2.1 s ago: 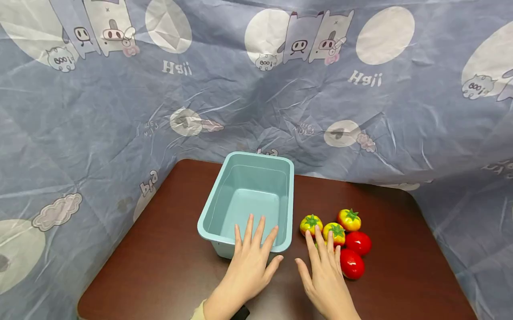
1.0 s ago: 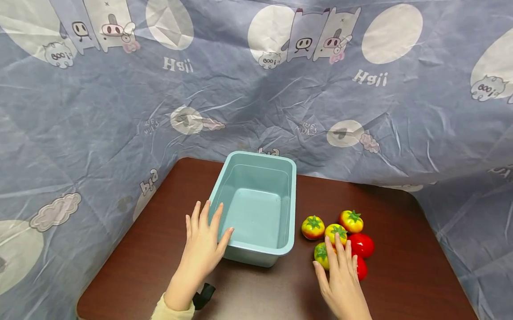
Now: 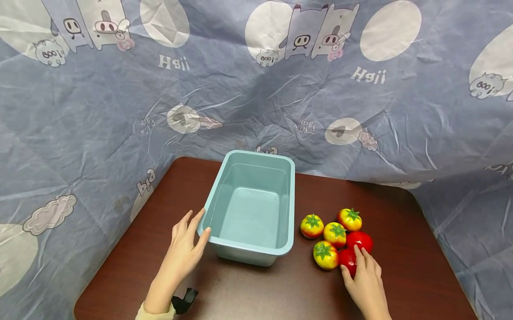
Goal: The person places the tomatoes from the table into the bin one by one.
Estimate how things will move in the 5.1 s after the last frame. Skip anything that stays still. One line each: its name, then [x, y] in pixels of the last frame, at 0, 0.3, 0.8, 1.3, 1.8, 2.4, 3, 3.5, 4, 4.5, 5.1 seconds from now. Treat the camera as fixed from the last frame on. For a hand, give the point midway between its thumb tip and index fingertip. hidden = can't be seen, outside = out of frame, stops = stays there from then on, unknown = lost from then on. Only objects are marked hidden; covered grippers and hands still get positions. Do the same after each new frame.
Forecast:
red and yellow tomato: [348, 261] [348, 261] [348, 261] [350, 263] [357, 262] [361, 250] [337, 220] [304, 202] [278, 211] [270, 222] [272, 229]
right hand: [356, 257] [355, 259] [353, 261] [356, 262] [366, 261] [373, 245] [351, 214] [317, 198] [284, 209] [272, 224] [273, 232]

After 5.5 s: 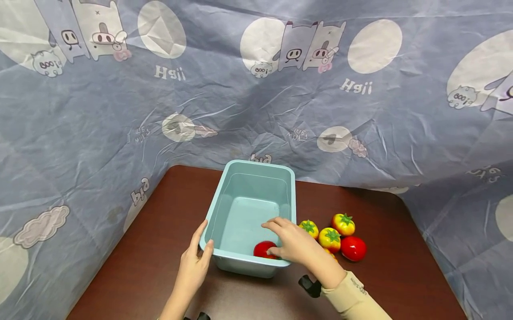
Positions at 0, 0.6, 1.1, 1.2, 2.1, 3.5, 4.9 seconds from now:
red and yellow tomato: [329, 255] [329, 255] [329, 255] [329, 255] [329, 255] [322, 263] [321, 220]
right hand: [270, 238] [305, 215] [332, 223] [335, 228] [334, 250] [325, 261] [325, 217]

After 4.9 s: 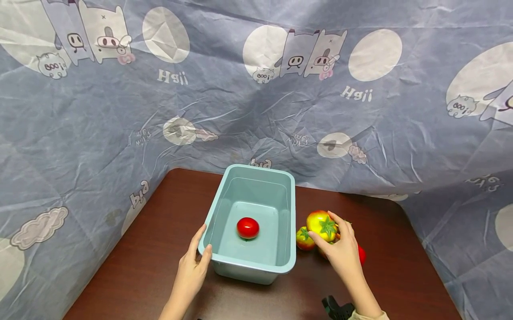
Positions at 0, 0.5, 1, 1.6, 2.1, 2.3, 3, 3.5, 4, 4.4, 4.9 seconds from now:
red and yellow tomato: [321, 226] [302, 219] [286, 223] [270, 232] [267, 235] [265, 237] [265, 256] stops
right hand: [325, 223] [306, 217] [288, 220] [269, 232] [267, 236] [266, 239] [269, 235] [306, 217] [338, 219] [355, 226] [359, 235]

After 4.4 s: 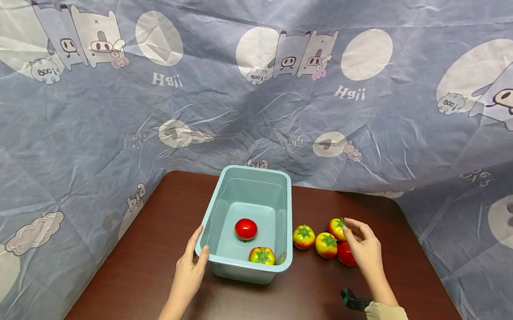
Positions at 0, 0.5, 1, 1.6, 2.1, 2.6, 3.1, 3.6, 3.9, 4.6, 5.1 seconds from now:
red and yellow tomato: [346, 254] [346, 254] [346, 254] [348, 251] [349, 252] [354, 253] [358, 248] [344, 229] [335, 215] [305, 206] [284, 213]
right hand: [350, 224] [355, 233] [355, 243] [353, 250] [354, 251] [361, 251] [366, 245] [354, 224] [342, 210] [311, 204] [288, 212]

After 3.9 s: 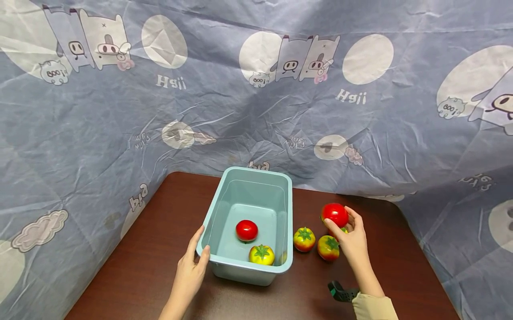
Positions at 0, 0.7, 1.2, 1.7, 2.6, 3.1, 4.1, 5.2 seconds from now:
red and yellow tomato: [335, 216] [306, 207] [285, 213] [274, 219] [269, 223] [270, 227] [243, 209] [243, 209]
right hand: [343, 212] [312, 205] [289, 213] [277, 221] [271, 225] [272, 228] [284, 216] [329, 222]

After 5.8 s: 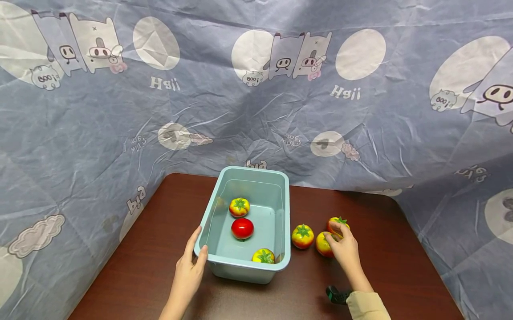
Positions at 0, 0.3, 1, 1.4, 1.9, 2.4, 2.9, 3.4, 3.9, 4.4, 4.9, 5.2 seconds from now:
red and yellow tomato: [325, 244] [325, 244] [327, 242] [325, 242] [324, 243] [324, 243] [324, 233] [319, 220] [308, 207] [287, 204] [275, 207] [268, 211]
right hand: [333, 229] [334, 233] [332, 240] [329, 243] [328, 243] [329, 243] [330, 232] [325, 218] [315, 203] [294, 201] [280, 205] [271, 212]

